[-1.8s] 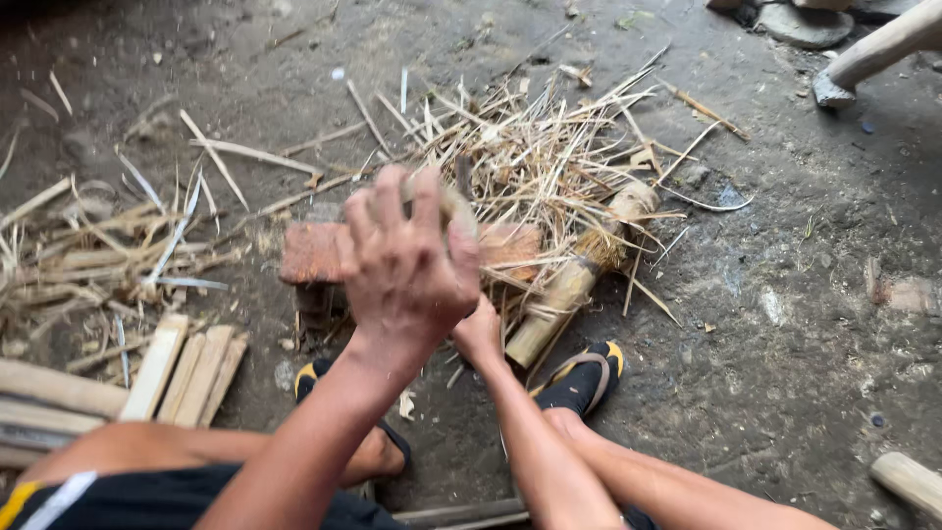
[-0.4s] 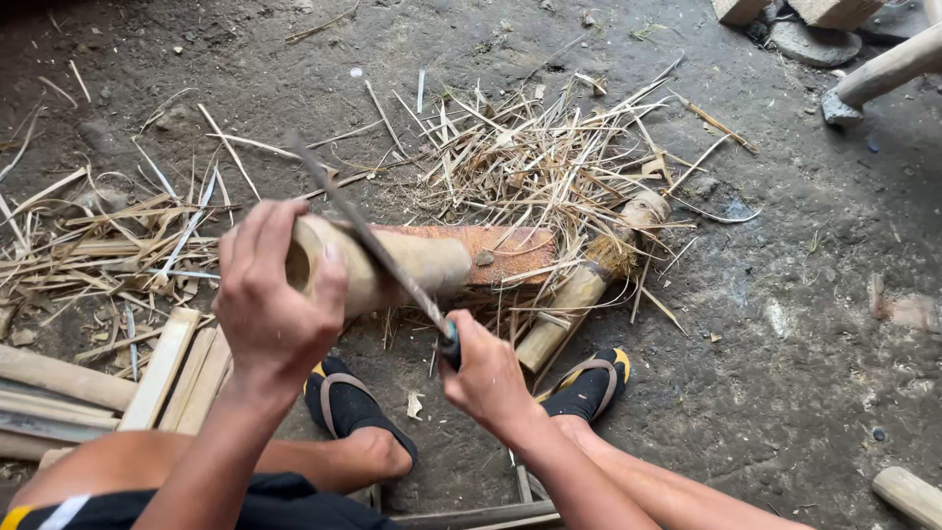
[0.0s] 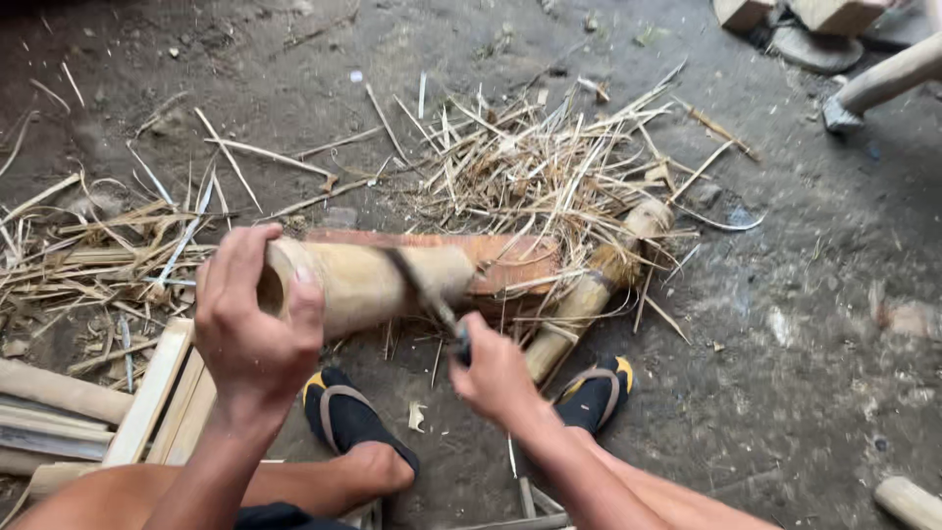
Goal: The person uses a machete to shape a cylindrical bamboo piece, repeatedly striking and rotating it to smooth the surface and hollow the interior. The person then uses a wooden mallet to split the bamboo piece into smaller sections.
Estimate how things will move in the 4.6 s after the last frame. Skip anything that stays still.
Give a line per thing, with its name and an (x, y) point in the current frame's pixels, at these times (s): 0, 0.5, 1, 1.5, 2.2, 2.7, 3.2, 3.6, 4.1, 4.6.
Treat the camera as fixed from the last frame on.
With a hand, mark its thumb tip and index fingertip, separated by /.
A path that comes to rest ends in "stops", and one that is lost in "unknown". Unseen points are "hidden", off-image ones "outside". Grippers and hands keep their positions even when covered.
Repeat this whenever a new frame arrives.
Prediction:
thick hollow bamboo tube: (368, 281) (361, 266) (367, 259) (406, 260) (409, 270) (419, 242) (425, 241) (389, 241) (386, 254) (386, 256)
machete with dark handle: (427, 291) (395, 271) (472, 276) (499, 191) (482, 247) (483, 231) (483, 245) (479, 285) (466, 244) (476, 254)
left hand: (303, 270)/(272, 224) (300, 251)/(257, 214) (317, 230)/(277, 199) (405, 276)/(391, 206) (416, 285)/(410, 216) (424, 258)/(405, 191) (441, 249)/(416, 184) (401, 262)/(347, 149) (403, 268)/(357, 190) (391, 266)/(345, 186)
right hand: (462, 354)/(471, 333) (453, 356)/(460, 334) (481, 332)/(493, 321) (492, 307)/(512, 292) (477, 298)/(490, 291) (470, 298)/(484, 291) (474, 312)/(486, 307) (474, 343)/(487, 335) (462, 309)/(473, 304) (472, 311)/(483, 301)

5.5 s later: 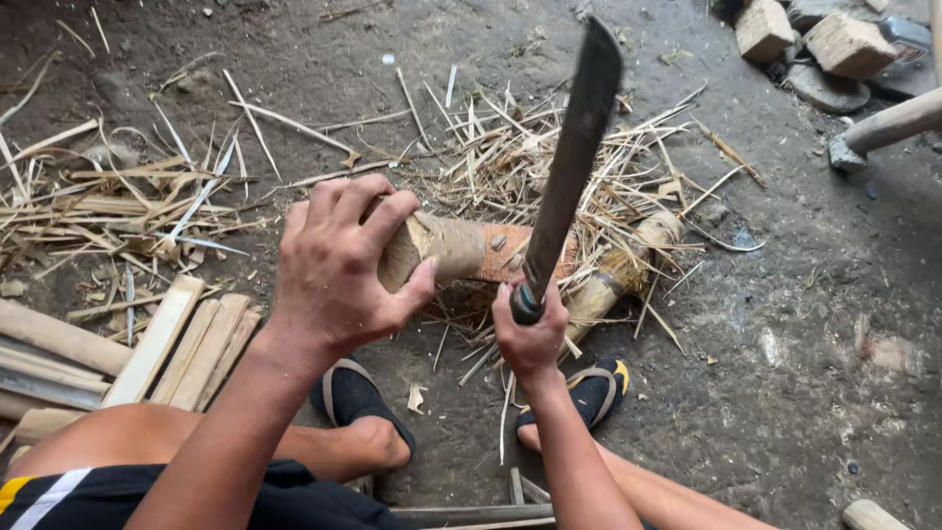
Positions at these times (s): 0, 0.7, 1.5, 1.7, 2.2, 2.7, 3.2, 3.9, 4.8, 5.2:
thick hollow bamboo tube: (437, 249) (442, 246) (413, 233) (411, 244) (413, 252) (405, 243) (401, 230) (401, 238) (403, 245) (383, 224)
machete with dark handle: (564, 184) (496, 246) (496, 276) (499, 203) (490, 223) (496, 229) (499, 231) (493, 252) (479, 247) (487, 290)
left hand: (427, 273)/(411, 205) (429, 267)/(419, 204) (411, 257)/(375, 142) (404, 257)/(375, 172) (423, 267)/(405, 203) (396, 241)/(370, 183) (398, 224)/(362, 167) (394, 253)/(369, 163) (387, 258)/(364, 200) (391, 221)/(312, 124)
right hand: (503, 297)/(514, 298) (490, 309)/(503, 304) (490, 335)/(499, 330) (496, 311)/(506, 301) (486, 308)/(501, 303) (495, 309)/(507, 307) (488, 314)/(498, 310) (492, 329)/(502, 325) (481, 314)/(491, 309) (481, 343)/(489, 343)

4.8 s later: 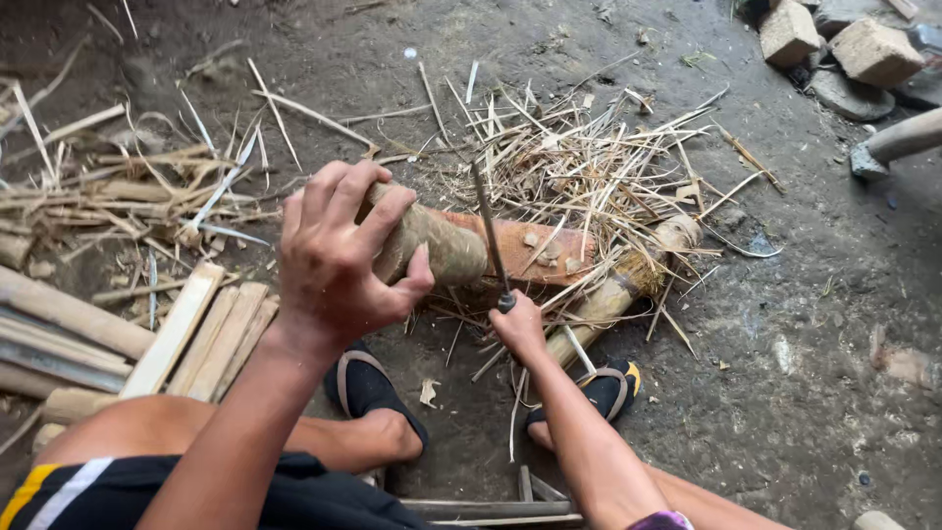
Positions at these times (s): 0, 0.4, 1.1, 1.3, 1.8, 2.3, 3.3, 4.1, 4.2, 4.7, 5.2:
thick hollow bamboo tube: (427, 241) (407, 219) (403, 217) (404, 215) (411, 235) (425, 240) (428, 252) (420, 264) (421, 264) (414, 264) (426, 234)
machete with dark handle: (492, 243) (498, 286) (487, 238) (537, 173) (530, 170) (516, 211) (503, 213) (478, 240) (483, 247) (483, 244) (497, 297)
left hand: (410, 253)/(391, 195) (416, 217)/(340, 116) (399, 218)/(344, 145) (409, 217)/(351, 148) (397, 235)/(368, 172) (427, 234)/(404, 183) (434, 261)/(426, 204) (417, 297)/(420, 245) (410, 291)/(409, 238) (396, 273)/(399, 221) (387, 154)/(378, 144)
right hand: (491, 310)/(501, 305) (490, 338)/(498, 339) (476, 307)/(485, 302) (477, 289)/(488, 291) (486, 296)/(497, 291) (476, 310)/(489, 308) (485, 310)/(495, 305) (477, 313)/(488, 309) (482, 315)/(491, 306) (485, 314)/(494, 309) (486, 354)/(494, 355)

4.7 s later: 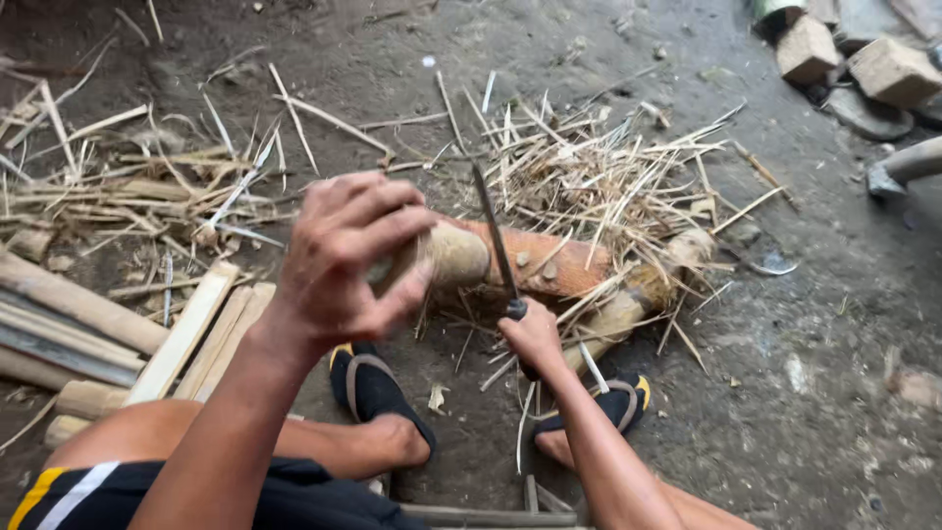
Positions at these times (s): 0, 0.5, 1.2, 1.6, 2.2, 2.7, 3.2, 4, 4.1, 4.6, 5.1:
thick hollow bamboo tube: (439, 258) (449, 232) (484, 230) (472, 275) (412, 311) (410, 317) (415, 312) stops
machete with dark handle: (499, 250) (511, 303) (513, 316) (536, 260) (456, 264) (430, 280) (427, 276) (602, 241) (444, 261) (448, 258) (449, 253)
left hand: (422, 266)/(427, 216) (416, 153)/(407, 145) (481, 184)/(486, 150) (442, 244)/(429, 216) (375, 294)/(382, 270) (372, 294)/(377, 274) (375, 288)/(379, 270) (384, 285)/(383, 266) (387, 285)/(384, 265) (390, 283)/(394, 262) (392, 278)/(393, 262)
right hand: (499, 319)/(507, 315) (499, 360)/(506, 361) (496, 362)/(510, 357) (521, 366)/(544, 339) (472, 426)/(495, 392) (452, 405)/(470, 379) (452, 403)/(470, 381) (482, 439)/(507, 420) (454, 397)/(475, 380) (459, 388)/(479, 365) (457, 381)/(480, 363)

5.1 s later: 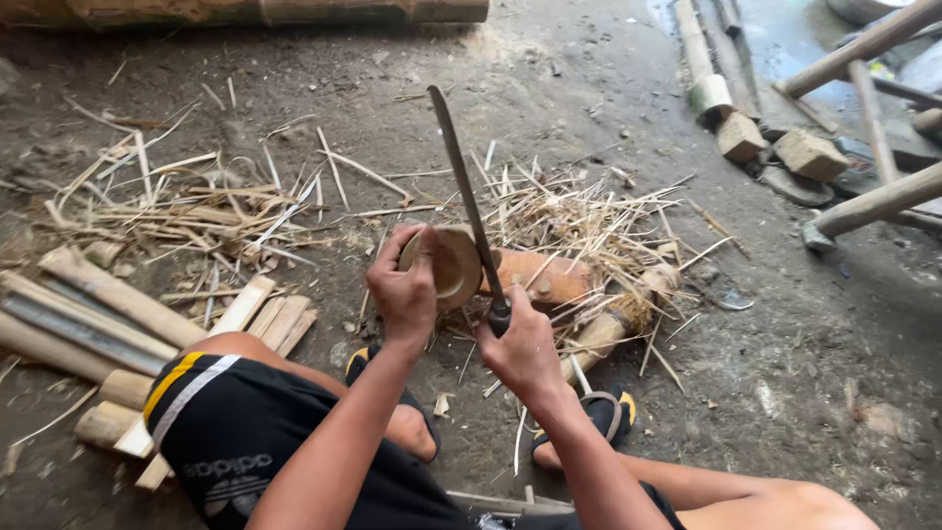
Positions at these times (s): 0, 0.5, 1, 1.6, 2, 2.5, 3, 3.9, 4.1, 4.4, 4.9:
thick hollow bamboo tube: (447, 265) (444, 263) (427, 261) (445, 278) (444, 275) (441, 268) stops
machete with dark handle: (471, 213) (469, 210) (498, 302) (463, 226) (460, 219) (462, 214) (462, 216) (459, 215) (543, 191) (478, 242) (480, 245)
left hand: (429, 232)/(427, 231) (427, 230)/(426, 230) (399, 226)/(400, 227) (427, 246)/(426, 239) (426, 244)/(425, 239) (423, 239)/(423, 234) (416, 235)/(414, 232) (415, 235)/(415, 234) (411, 238)/(411, 236) (410, 237)/(409, 238) (396, 240)/(397, 243)
right hand: (475, 313)/(492, 300) (474, 310)/(485, 293) (498, 336)/(511, 325) (476, 327)/(495, 314) (473, 323)/(487, 305) (472, 322)/(486, 305) (477, 327)/(491, 305) (477, 328)/(489, 306) (505, 341)/(521, 328) (489, 330)/(503, 318) (487, 343)/(502, 328)

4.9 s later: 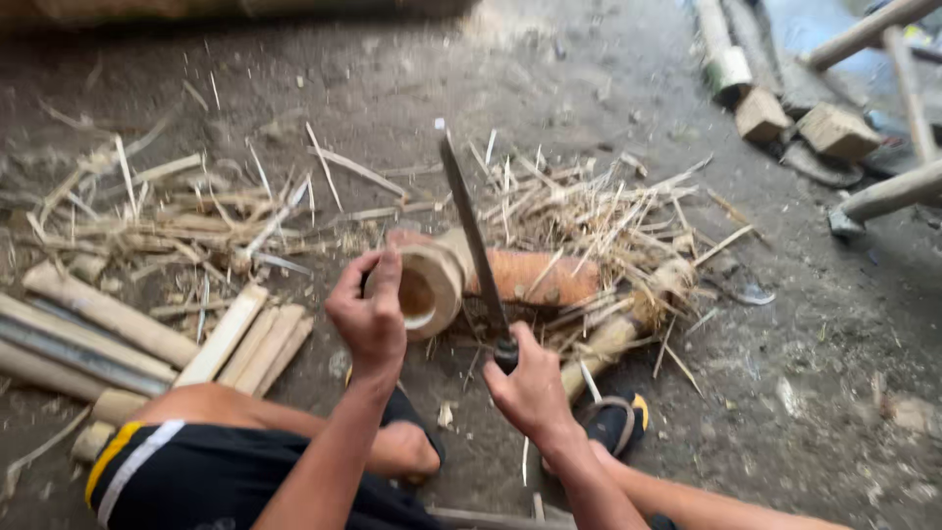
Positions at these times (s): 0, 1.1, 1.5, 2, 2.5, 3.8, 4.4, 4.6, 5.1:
thick hollow bamboo tube: (434, 280) (466, 245) (448, 208) (546, 195) (404, 245) (423, 244) (424, 246) stops
machete with dark handle: (477, 253) (550, 310) (538, 301) (510, 314) (501, 320) (477, 308) (485, 298) (485, 295) (498, 304)
left hand: (384, 255)/(387, 255) (490, 271)/(472, 247) (488, 253)/(428, 210) (559, 207)/(548, 141) (350, 200)/(322, 180) (391, 245)/(375, 198) stops
right hand: (486, 358)/(502, 342) (530, 357)/(543, 357) (528, 351)/(542, 346) (499, 348)/(514, 345) (492, 363)/(501, 355) (491, 360)/(500, 348) (495, 341)/(503, 329) (497, 347)/(502, 336) (505, 346)/(514, 332)

